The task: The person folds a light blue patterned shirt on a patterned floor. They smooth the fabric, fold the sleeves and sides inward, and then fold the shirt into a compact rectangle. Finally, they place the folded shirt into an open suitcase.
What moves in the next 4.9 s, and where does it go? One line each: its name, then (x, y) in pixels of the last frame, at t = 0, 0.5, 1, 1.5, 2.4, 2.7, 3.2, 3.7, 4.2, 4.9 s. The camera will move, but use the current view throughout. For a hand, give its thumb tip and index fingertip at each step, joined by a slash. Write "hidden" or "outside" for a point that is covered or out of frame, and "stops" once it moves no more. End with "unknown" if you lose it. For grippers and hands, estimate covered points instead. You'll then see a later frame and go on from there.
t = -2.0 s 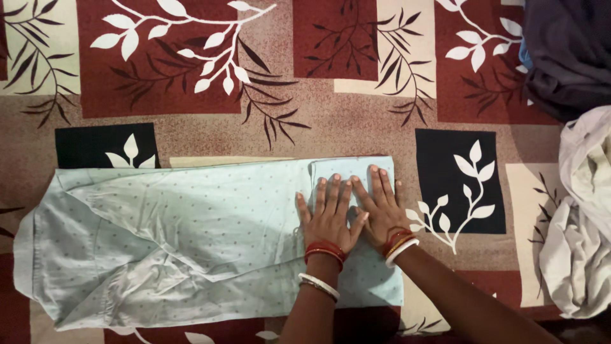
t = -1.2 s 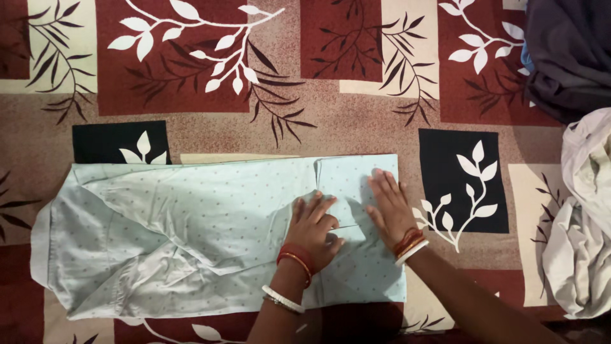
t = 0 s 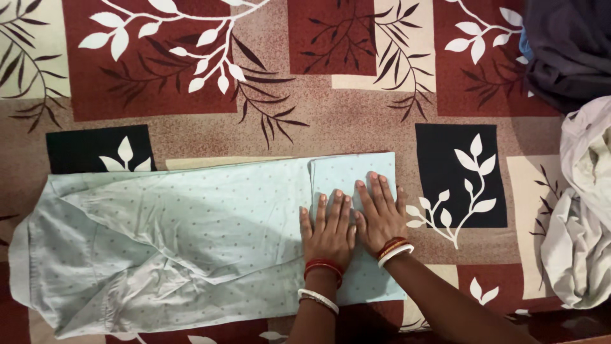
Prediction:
light blue dotted shirt: (210, 243) (210, 243) (210, 243) (231, 264) (222, 301) (213, 319) outside (156, 328) (157, 317) (157, 316)
left hand: (351, 224)/(346, 197) (343, 244)/(339, 214) (350, 270)/(348, 240) (381, 315)/(387, 293) outside/(399, 325) outside/(359, 317) outside/(284, 324) outside/(221, 315) outside/(214, 311) (223, 335)/(235, 295)
right hand: (358, 211)/(362, 182) (362, 233)/(363, 203) (355, 270)/(367, 237) (406, 252)/(411, 237) (389, 255)/(397, 230) (382, 265)/(397, 222) (295, 298)/(312, 244) (206, 294)/(207, 249) (186, 291)/(197, 245) (201, 289)/(208, 257)

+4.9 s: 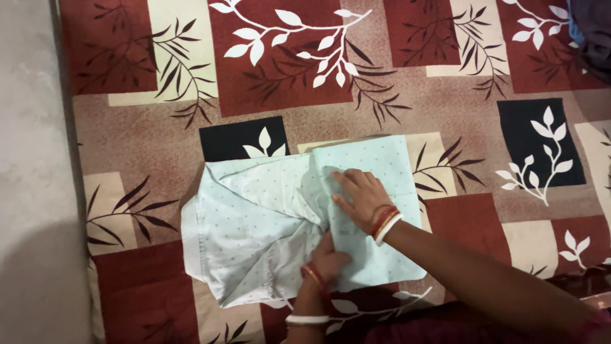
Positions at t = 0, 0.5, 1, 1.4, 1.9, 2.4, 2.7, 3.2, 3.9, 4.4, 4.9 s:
light blue dotted shirt: (305, 222) (303, 203) stops
left hand: (347, 256)/(347, 225) (356, 183)/(344, 159) (350, 185)/(336, 159) (350, 187)/(335, 160) (349, 184)/(336, 159) (361, 219)/(346, 190) (361, 221)/(346, 192) (362, 224)/(348, 196) (364, 218)/(350, 189) (353, 222)/(340, 192) (232, 267)/(190, 257)
right hand: (336, 197)/(336, 172) (360, 185)/(358, 154) (364, 185)/(359, 154) (380, 157)/(385, 127) (376, 213)/(374, 180) (398, 254)/(384, 221) (398, 253)/(385, 234) (423, 254)/(409, 235) (372, 230)/(380, 192) (396, 232)/(414, 197) (342, 189)/(339, 159)

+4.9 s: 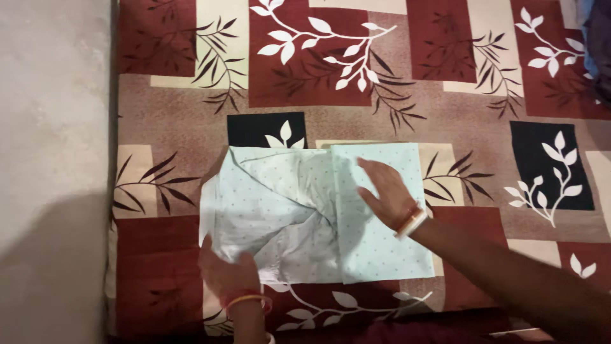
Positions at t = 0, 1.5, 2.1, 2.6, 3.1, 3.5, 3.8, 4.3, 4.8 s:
light blue dotted shirt: (319, 213) (336, 215) (386, 200) (371, 199) (372, 204) (371, 205) (370, 205) (373, 198) (373, 200)
left hand: (246, 251)/(209, 236) (326, 303)/(313, 295) (437, 274)/(432, 259) (416, 248)/(410, 243) (359, 181)/(350, 153) (355, 179)/(348, 151) stops
right hand: (360, 190)/(361, 161) (300, 137)/(295, 135) (420, 136)/(410, 135) (411, 132)/(402, 136) (419, 151)/(409, 140) (421, 182)/(412, 169) (428, 179)/(423, 173) (374, 202)/(372, 195) (376, 198)/(379, 195)

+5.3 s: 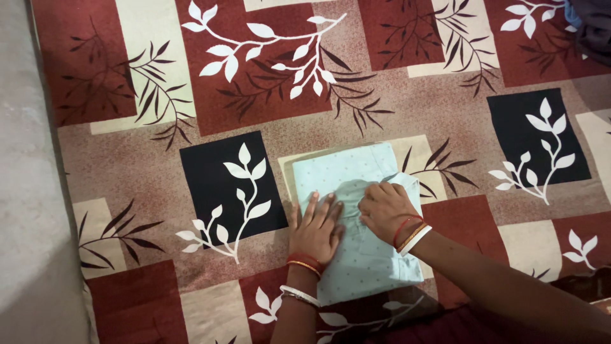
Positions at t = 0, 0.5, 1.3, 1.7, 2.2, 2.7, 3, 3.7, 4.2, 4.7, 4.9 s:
light blue dotted shirt: (357, 222) (355, 225) (355, 225) (355, 225) (354, 232) (358, 230) (359, 229) (362, 236) (363, 240) (362, 233) (359, 232)
left hand: (339, 227)/(340, 203) (347, 243)/(327, 172) (352, 231)/(346, 204) (371, 272)/(351, 242) (325, 251)/(292, 234) (320, 238)/(302, 231) (318, 234)/(305, 231) (324, 236)/(321, 221) (350, 278)/(332, 262) (290, 269)/(280, 261) (282, 251)/(275, 243)
right hand: (362, 218)/(363, 210) (358, 224)/(360, 171) (363, 240)/(364, 204) (368, 254)/(372, 218) (411, 219)/(417, 206) (430, 237)/(421, 238) (424, 246)/(416, 250) (407, 245)/(404, 235) (408, 207)/(401, 191) (418, 191)/(416, 194) (429, 203)/(423, 208)

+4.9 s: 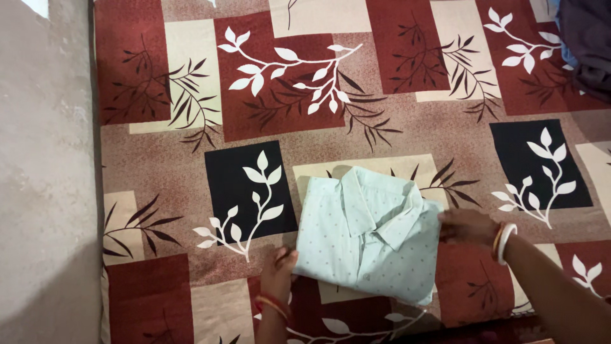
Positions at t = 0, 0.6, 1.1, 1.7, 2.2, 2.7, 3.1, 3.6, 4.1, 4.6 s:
light blue dotted shirt: (368, 235) (369, 234) (380, 242) outside outside hidden hidden hidden hidden hidden
left hand: (293, 252)/(286, 247) (321, 224)/(315, 217) (318, 243)/(314, 239) (417, 297)/(408, 263) outside outside outside outside outside outside
right hand: (438, 216)/(432, 224) (420, 244)/(417, 229) (447, 239)/(443, 218) outside outside outside outside outside unknown

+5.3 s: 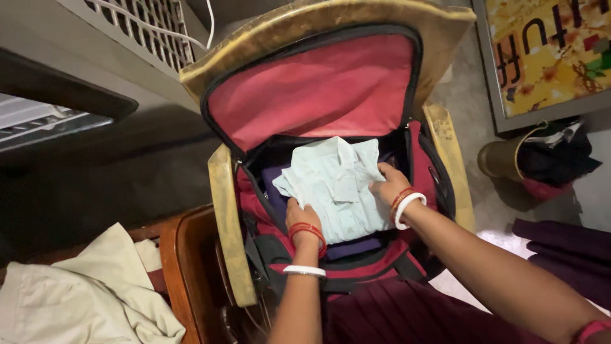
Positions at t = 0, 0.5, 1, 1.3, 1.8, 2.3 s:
light blue dotted shirt: (336, 191) (356, 182) (352, 177) (311, 177) stops
left hand: (307, 204)/(297, 202) (310, 200)/(307, 200) (322, 205)/(313, 186) (324, 206)/(311, 185) (306, 203)/(272, 175) (211, 178)/(140, 153)
right hand: (371, 185)/(371, 168) (397, 179)/(400, 167) (401, 175)/(400, 149) (374, 181)/(367, 149) (319, 181)/(310, 140) (234, 120)/(207, 46)

